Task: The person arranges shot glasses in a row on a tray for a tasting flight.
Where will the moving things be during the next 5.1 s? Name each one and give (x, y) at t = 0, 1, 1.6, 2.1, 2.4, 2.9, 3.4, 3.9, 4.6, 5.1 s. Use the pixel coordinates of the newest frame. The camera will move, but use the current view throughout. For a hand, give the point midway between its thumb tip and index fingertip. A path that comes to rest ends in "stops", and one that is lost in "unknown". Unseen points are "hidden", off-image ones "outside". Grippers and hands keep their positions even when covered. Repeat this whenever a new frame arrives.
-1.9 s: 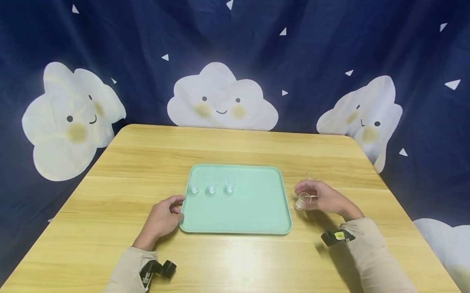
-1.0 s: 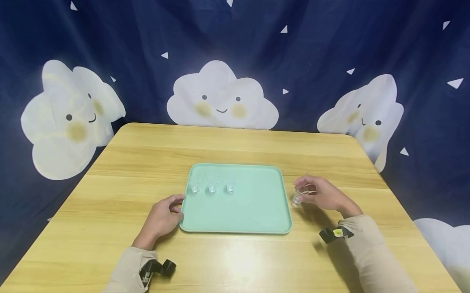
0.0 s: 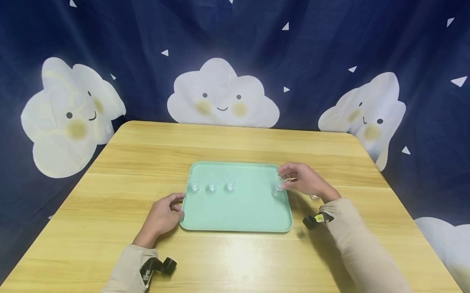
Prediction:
clear shot glass: (280, 185) (259, 178) (249, 181) (247, 182) stops
right hand: (279, 181) (255, 177) (246, 179) (243, 182) (243, 182) (244, 181) (266, 168) (307, 163) (323, 181) (318, 189)

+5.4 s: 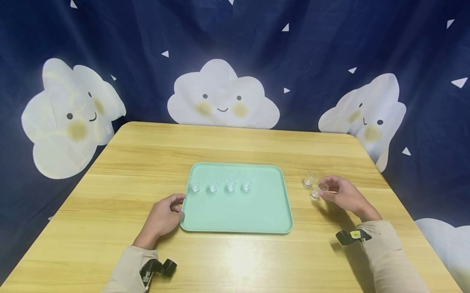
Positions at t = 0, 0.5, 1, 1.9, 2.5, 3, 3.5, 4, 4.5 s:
clear shot glass: (319, 191) (313, 184) (297, 178) (271, 179) (266, 184) stops
right hand: (319, 189) (312, 182) (295, 176) (269, 177) (264, 181) (263, 182) (265, 180) (288, 163) (309, 161)

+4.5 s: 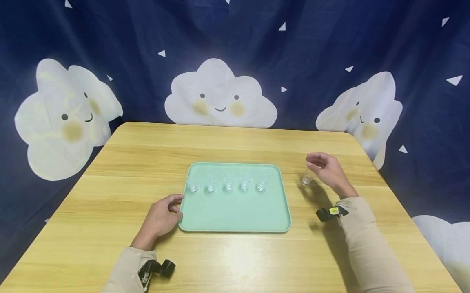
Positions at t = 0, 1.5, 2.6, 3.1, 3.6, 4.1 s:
clear shot glass: (307, 178) (300, 178) (279, 180) (278, 183) stops
right hand: (307, 160) (299, 172) (277, 178) (275, 179) stops

